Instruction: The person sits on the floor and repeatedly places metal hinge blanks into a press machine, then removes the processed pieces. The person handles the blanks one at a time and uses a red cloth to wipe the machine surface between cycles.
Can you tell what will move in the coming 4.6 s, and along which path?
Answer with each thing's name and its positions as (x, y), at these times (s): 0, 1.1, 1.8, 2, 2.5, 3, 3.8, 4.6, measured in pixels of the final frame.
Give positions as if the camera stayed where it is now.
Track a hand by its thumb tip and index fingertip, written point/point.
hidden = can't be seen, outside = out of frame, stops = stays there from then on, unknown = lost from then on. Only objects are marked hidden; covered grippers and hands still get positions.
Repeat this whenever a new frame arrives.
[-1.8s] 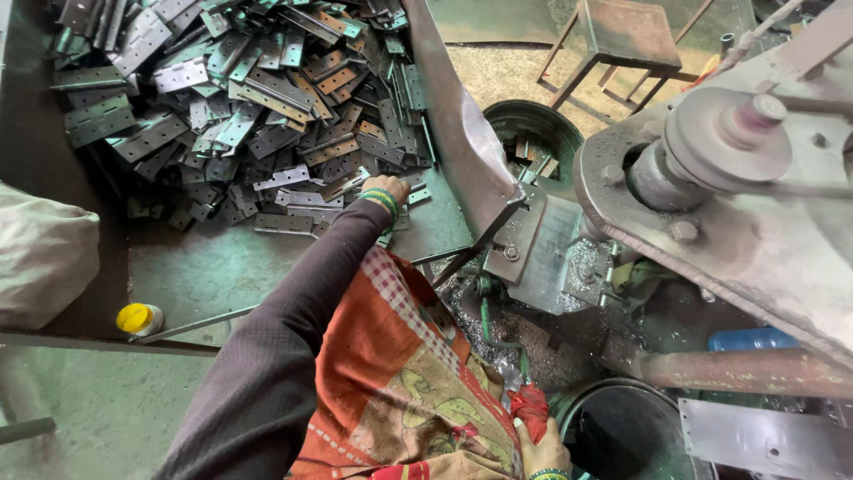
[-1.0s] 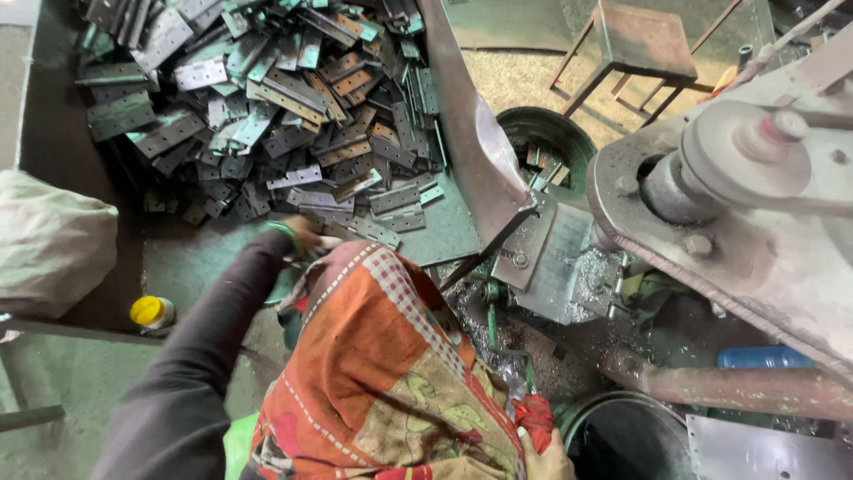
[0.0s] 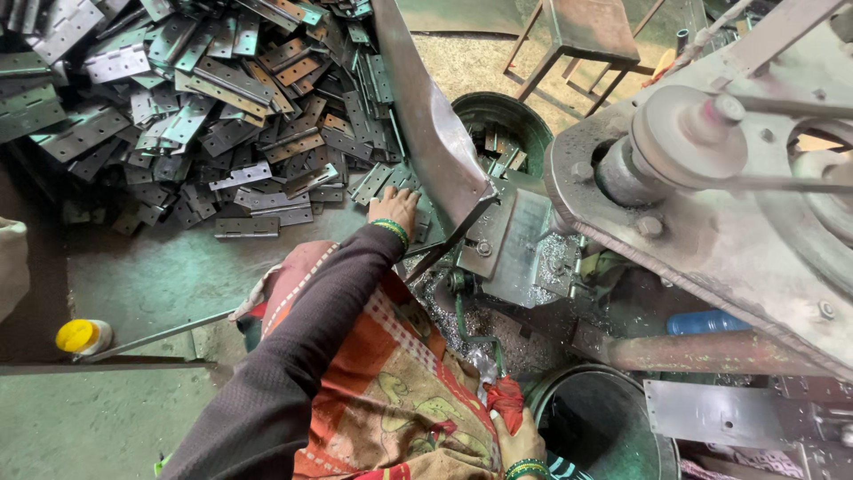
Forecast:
steel hinge with holes: (416, 213) (426, 192) (427, 200) stops
left hand: (409, 219)/(419, 194) (430, 196)/(420, 181) (434, 210)/(417, 182) (430, 208)/(418, 183) (429, 212)/(421, 192) stops

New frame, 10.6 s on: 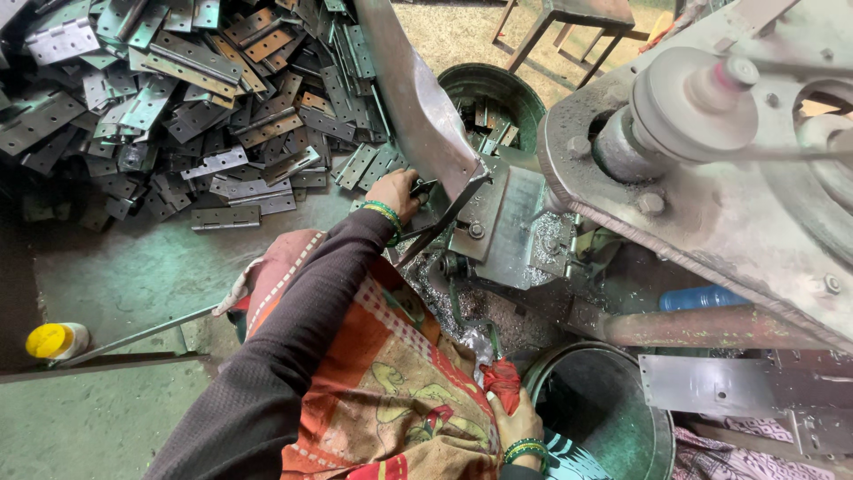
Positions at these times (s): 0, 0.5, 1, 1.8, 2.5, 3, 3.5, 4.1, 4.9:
steel hinge with holes: (421, 188) (414, 179) (413, 160) (395, 183) (392, 185) (404, 189) (402, 177) (389, 160) (393, 158)
left hand: (423, 196)/(417, 180) (421, 188)/(411, 169) (402, 173)/(408, 148) (392, 181)/(393, 171) (394, 168)/(373, 152) (403, 167)/(379, 161) (395, 150)/(371, 142) (395, 164)/(381, 145) (383, 141)/(372, 125)

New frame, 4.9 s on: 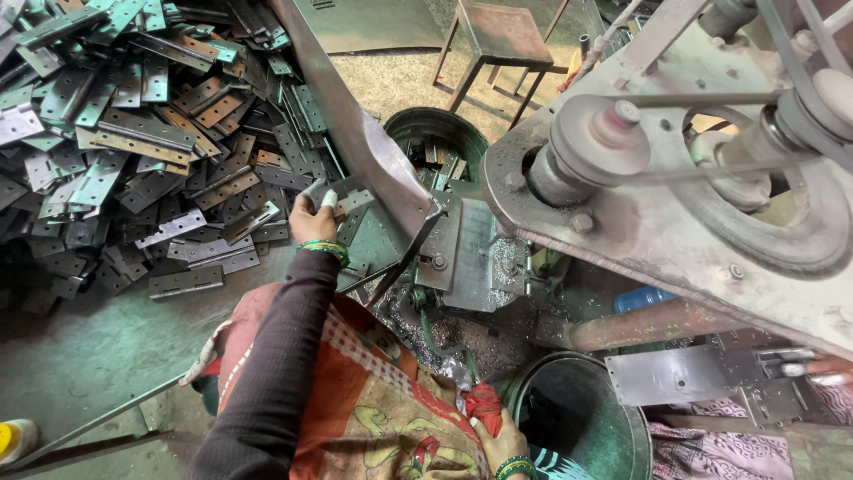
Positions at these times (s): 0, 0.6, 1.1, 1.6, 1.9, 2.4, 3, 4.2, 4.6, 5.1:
steel hinge with holes: (346, 201) (472, 277) (468, 268) (473, 247) (472, 284) (472, 268) (472, 264) (471, 245) (471, 242) (473, 236)
lever handle wrapped in red cloth: (482, 405) (474, 397) (475, 392) (474, 398) (493, 385) (492, 387) (490, 392) (485, 397) (495, 392) (493, 391)
left hand: (334, 186)/(323, 173) (458, 299)/(476, 280) (452, 293)/(451, 265) (457, 284)/(458, 257) (462, 320)/(458, 286) (476, 291)/(459, 247) (475, 290)/(460, 247) (463, 272)/(463, 255) (458, 268)/(462, 249) (458, 259)/(464, 238)
right hand: (471, 419)/(505, 403) (462, 409)/(495, 394) (468, 406)/(495, 391) (465, 405)/(492, 391) (486, 403)/(511, 394) (483, 400)/(510, 395) (482, 407)/(507, 399) (478, 406)/(504, 391) (489, 410)/(513, 400) (489, 406)/(514, 394)

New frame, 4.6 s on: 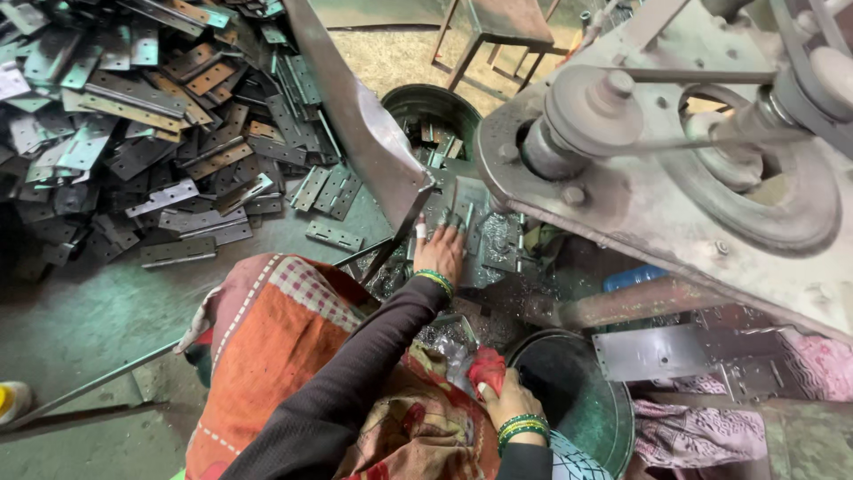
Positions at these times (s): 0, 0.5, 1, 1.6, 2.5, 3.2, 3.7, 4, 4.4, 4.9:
steel hinge with holes: (467, 223) (470, 217) (469, 217) (462, 200) (473, 252) (466, 241) (465, 244) (465, 243) (470, 245) (469, 233)
lever handle wrapped in red cloth: (486, 371) (485, 370) (470, 378) (468, 380) (461, 366) (476, 365) (476, 369) stops
left hand: (453, 249)/(458, 230) (454, 240)/(460, 219) (453, 242)/(458, 222) (459, 231)/(457, 214) (461, 261)/(461, 241) (451, 268)/(450, 237) (448, 271)/(449, 242) (443, 274)/(448, 247) (444, 270)/(447, 246) (450, 264)/(449, 237)
right hand: (480, 388)/(504, 379) (481, 384)/(505, 373) (462, 390)/(487, 377) (458, 394)/(484, 382) (449, 378)/(475, 367) (472, 380)/(494, 378) (469, 383)/(494, 377) (467, 385)/(490, 375) (468, 389)/(493, 383) (464, 383)/(490, 375)

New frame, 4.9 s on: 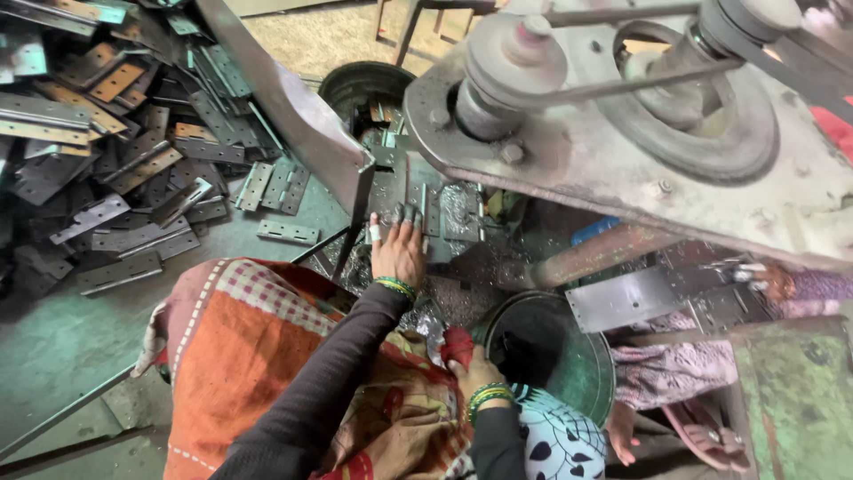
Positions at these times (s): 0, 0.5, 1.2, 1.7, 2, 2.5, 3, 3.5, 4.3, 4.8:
steel hinge with holes: (425, 211) (423, 210) (424, 208) (421, 195) (423, 187) (419, 182) (401, 178) (401, 178) hidden hidden
steel hinge with holes: (288, 233) (288, 233) (288, 233) (288, 233) (288, 233) (288, 233) (288, 233) (288, 233) (287, 233) (327, 236)
left hand: (420, 244)/(414, 218) (416, 246)/(416, 225) (423, 243)/(418, 225) (418, 231)/(415, 212) (424, 223)/(418, 204) (417, 229)/(414, 218) (407, 238)/(407, 216) (399, 233)/(403, 215) (288, 219)/(292, 205) (322, 246)/(327, 232)
right hand: (451, 359)/(476, 347) (450, 364)/(473, 349) (452, 362)/(475, 345) (445, 365)/(466, 347) (464, 360)/(486, 348) (451, 364)/(473, 352) (444, 355)/(466, 344) (436, 360)/(457, 350) stops

